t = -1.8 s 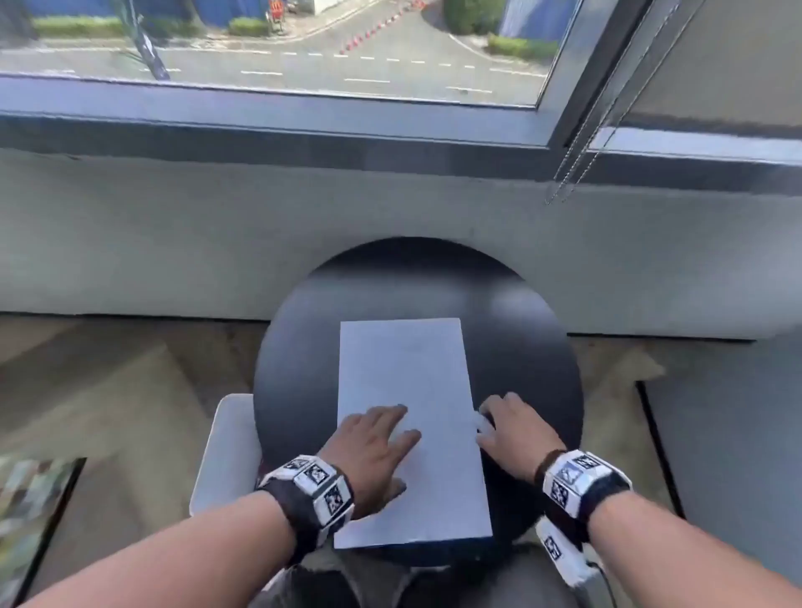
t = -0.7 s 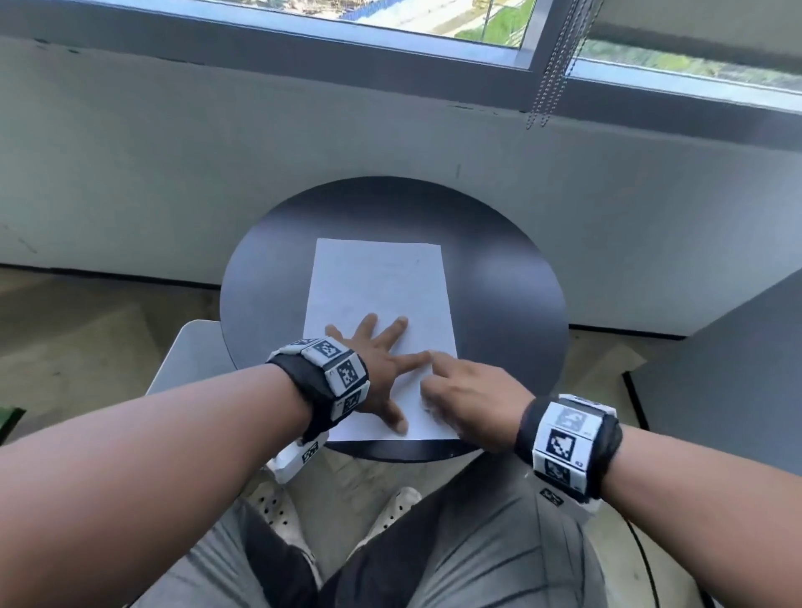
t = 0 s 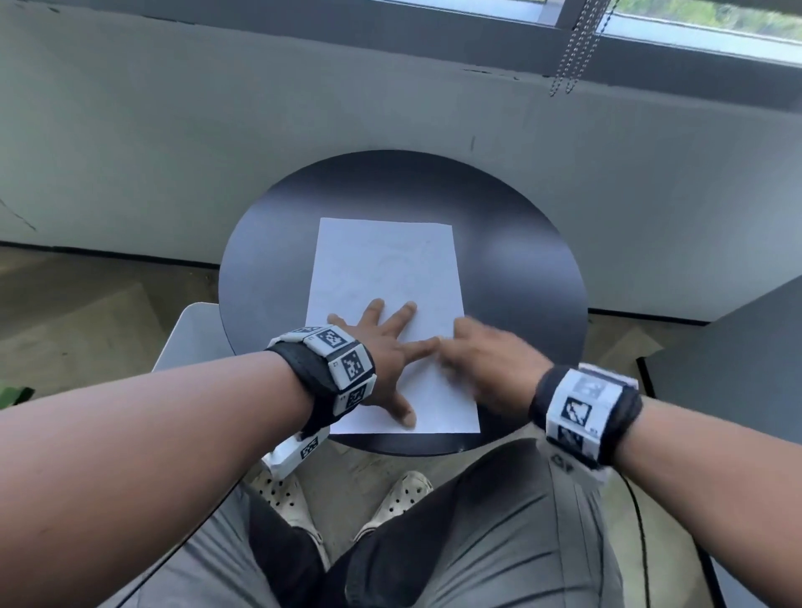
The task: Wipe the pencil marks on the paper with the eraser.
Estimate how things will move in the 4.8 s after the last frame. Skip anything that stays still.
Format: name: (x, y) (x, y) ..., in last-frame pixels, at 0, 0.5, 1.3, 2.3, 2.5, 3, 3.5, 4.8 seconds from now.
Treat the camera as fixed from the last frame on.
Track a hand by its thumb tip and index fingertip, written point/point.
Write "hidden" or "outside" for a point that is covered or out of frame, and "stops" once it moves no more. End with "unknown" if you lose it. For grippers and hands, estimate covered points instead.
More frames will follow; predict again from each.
small white eraser: hidden hidden (464, 378) (455, 401) (464, 377) (441, 415) (447, 404) (445, 361)
left hand: (415, 424)/(444, 337) (414, 426)/(448, 337) (453, 423)/(450, 335) (445, 436)/(455, 334) (444, 435)/(456, 333) (444, 437)/(456, 335) (416, 441)/(433, 342) (413, 441)/(428, 334)
right hand: (448, 371)/(440, 365) (456, 412)/(452, 403) (462, 385)/(459, 372) (465, 401)/(456, 394) (465, 373)/(464, 365) (461, 424)/(454, 417) (446, 398)/(452, 389) (442, 357)/(449, 349)

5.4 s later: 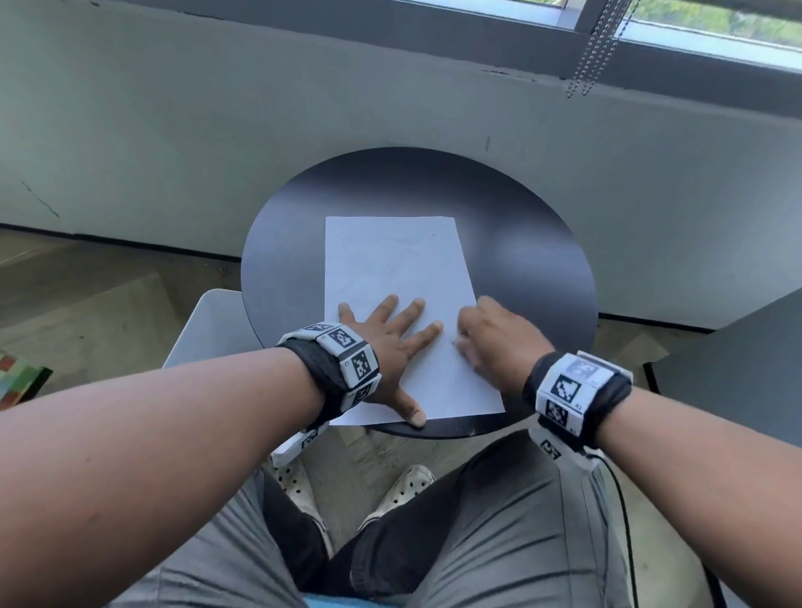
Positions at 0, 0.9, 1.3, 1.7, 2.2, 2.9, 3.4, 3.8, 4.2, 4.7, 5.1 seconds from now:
small white eraser: (460, 338) (439, 357) (431, 375) (434, 359) (437, 339) (434, 341) (418, 397) (433, 390) (425, 352) (407, 372) (423, 348)
left hand: (425, 425)/(437, 321) (426, 419)/(429, 319) (405, 416)/(425, 327) (405, 415)/(428, 326) (404, 416)/(423, 322) (404, 419)/(421, 322) (403, 421)/(424, 324) (402, 422)/(433, 329) (403, 419)/(413, 318) (390, 417)/(403, 326) (393, 417)/(408, 325)
right hand: (457, 335)/(467, 329) (433, 358)/(441, 350) (429, 374)/(438, 361) (412, 405)/(424, 395) (436, 339)/(455, 333) (432, 340)/(448, 334) (419, 399)/(434, 388) (435, 391)/(442, 381) (418, 347)/(440, 349) (404, 368)/(413, 363) (418, 347)/(427, 345)

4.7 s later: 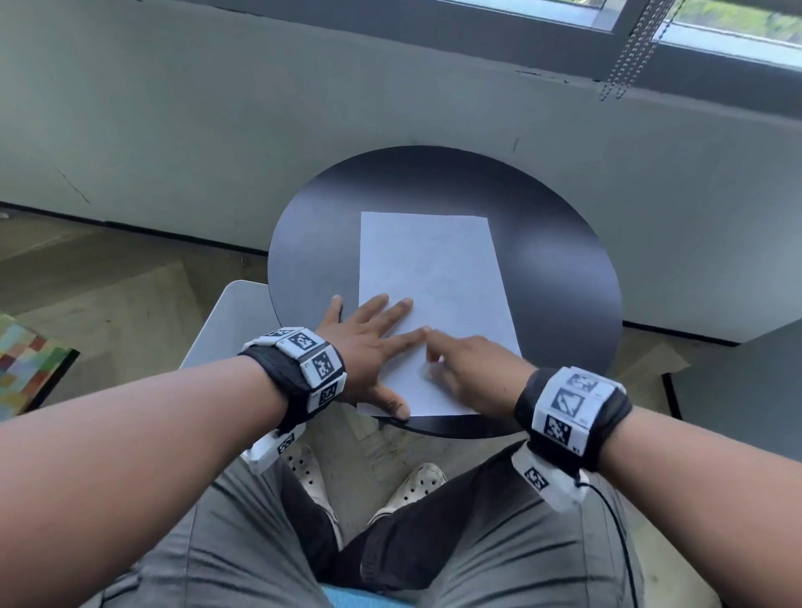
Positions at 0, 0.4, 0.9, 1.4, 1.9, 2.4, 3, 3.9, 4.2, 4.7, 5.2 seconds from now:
white sheet of paper: (434, 308) (432, 306) (434, 306) (433, 307) (432, 307) (457, 308) stops
small white eraser: (430, 370) (446, 347) (436, 354) (437, 366) (450, 338) (466, 336) (431, 338) hidden hidden (429, 346) (432, 358)
left hand: (412, 414)/(427, 324) (414, 415)/(431, 323) (414, 415)/(430, 321) (415, 417)/(431, 323) (419, 416)/(427, 319) (405, 410)/(405, 320) (406, 415)/(409, 314) (406, 419)/(421, 322) (408, 418)/(422, 322) (407, 419)/(426, 324) (405, 419)/(435, 323)
right hand: (427, 366)/(435, 362) (441, 346)/(450, 344) (436, 346)/(442, 344) (432, 365)/(440, 364) (450, 336)/(458, 336) (465, 330)/(477, 337) (429, 331)/(438, 329) (405, 405)/(416, 383) (414, 380)/(422, 369) (428, 344)/(435, 337) (436, 359)/(435, 354)

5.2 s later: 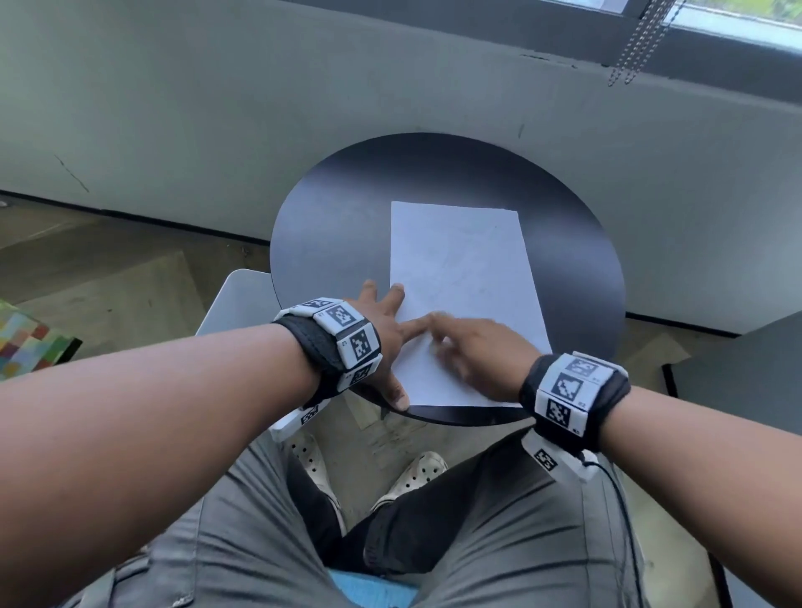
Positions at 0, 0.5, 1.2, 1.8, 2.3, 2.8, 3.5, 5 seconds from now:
white sheet of paper: (462, 298) (461, 297) (460, 299) (466, 329) (472, 330) stops
small white eraser: (436, 347) (435, 351) (458, 319) (427, 349) (431, 338) (434, 328) (447, 321) (433, 366)
left hand: (410, 407)/(439, 312) (409, 406)/(437, 313) (423, 375)/(415, 292) (415, 408)/(412, 302) (414, 409)/(415, 303) (413, 417)/(415, 308) (410, 413)/(425, 302) (407, 414)/(439, 306)
right hand: (441, 348)/(439, 343) (436, 349)/(435, 343) (465, 314)/(477, 315) (427, 350)/(441, 345) (415, 390)/(431, 382) (432, 326)/(445, 321) (446, 319)/(457, 316) (440, 371)/(435, 366)

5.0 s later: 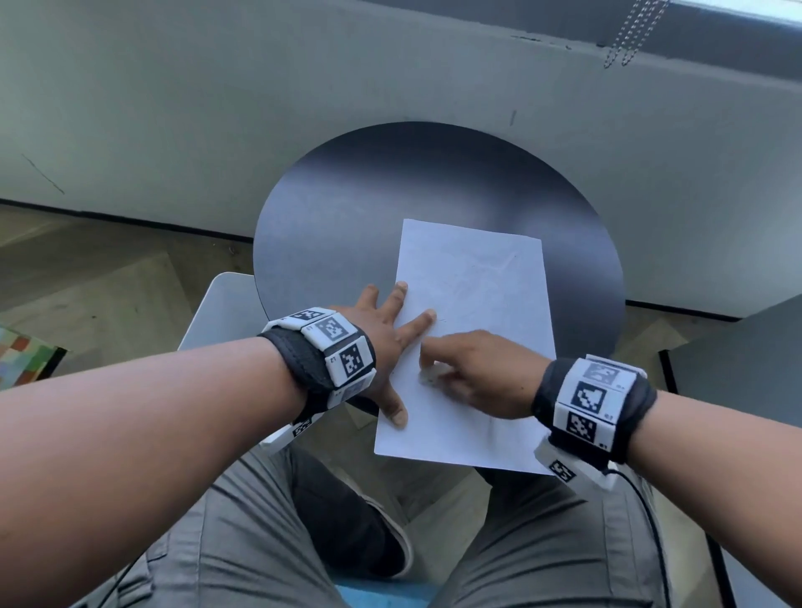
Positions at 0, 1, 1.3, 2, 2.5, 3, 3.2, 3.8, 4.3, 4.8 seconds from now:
white sheet of paper: (471, 336) (463, 336) (466, 335) (466, 334) (462, 333) (458, 330) (458, 329) (456, 330) (455, 328) (444, 328)
small white eraser: (429, 374) (481, 313) (460, 332) (468, 327) (468, 333) (467, 338) (457, 359) (457, 340) (456, 325) (455, 335)
left hand: (403, 424)/(433, 308) (416, 406)/(437, 313) (444, 410)/(448, 314) (442, 411)/(450, 308) (446, 411)/(448, 307) (445, 410)/(444, 307) (444, 410)/(442, 306) (444, 413)/(449, 309) (443, 415)/(446, 307) (420, 411)/(437, 302)
right hand: (436, 378)/(431, 373) (480, 310)/(489, 308) (464, 330)/(466, 327) (479, 328)/(472, 322) (469, 404)/(456, 399) (467, 334)/(470, 327) (456, 355)/(467, 352) (459, 390)/(458, 381) (456, 326)/(471, 325) (470, 377)/(455, 356)

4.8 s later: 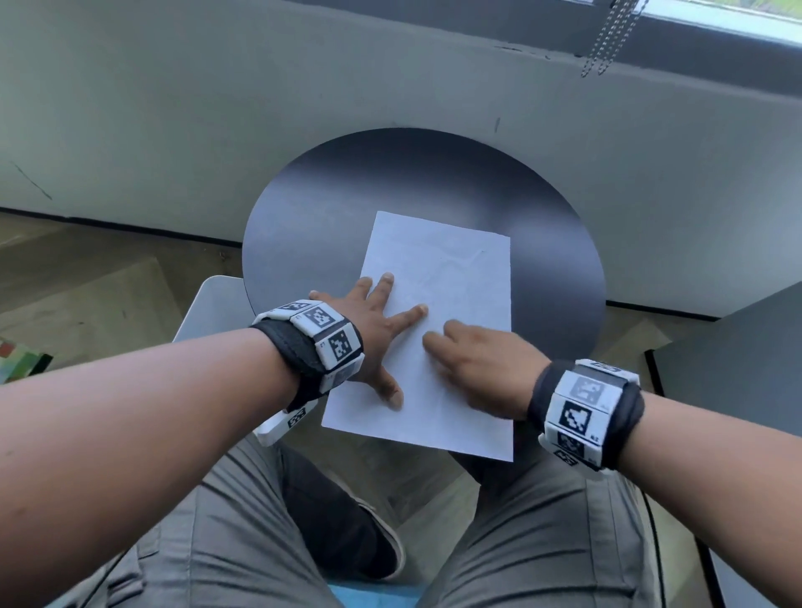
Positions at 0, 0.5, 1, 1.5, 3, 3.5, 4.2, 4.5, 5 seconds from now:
small white eraser: (441, 332) (440, 342) (433, 353) (451, 327) (463, 343) (459, 354) (481, 339) (475, 331) (450, 363)
left hand: (408, 407)/(424, 301) (439, 397)/(431, 303) (426, 405)/(436, 303) (419, 408)/(439, 304) (421, 408)/(447, 303) (419, 409)/(446, 307) (438, 417)/(451, 310) (435, 416)/(452, 311) (434, 416)/(458, 313)
right hand: (457, 373)/(442, 352) (436, 339)/(448, 336) (430, 351)/(436, 347) (449, 324)/(463, 328) (460, 342)/(466, 340) (461, 351)/(461, 350) (478, 337)/(478, 337) (477, 330)/(480, 328) (454, 359)/(454, 355)

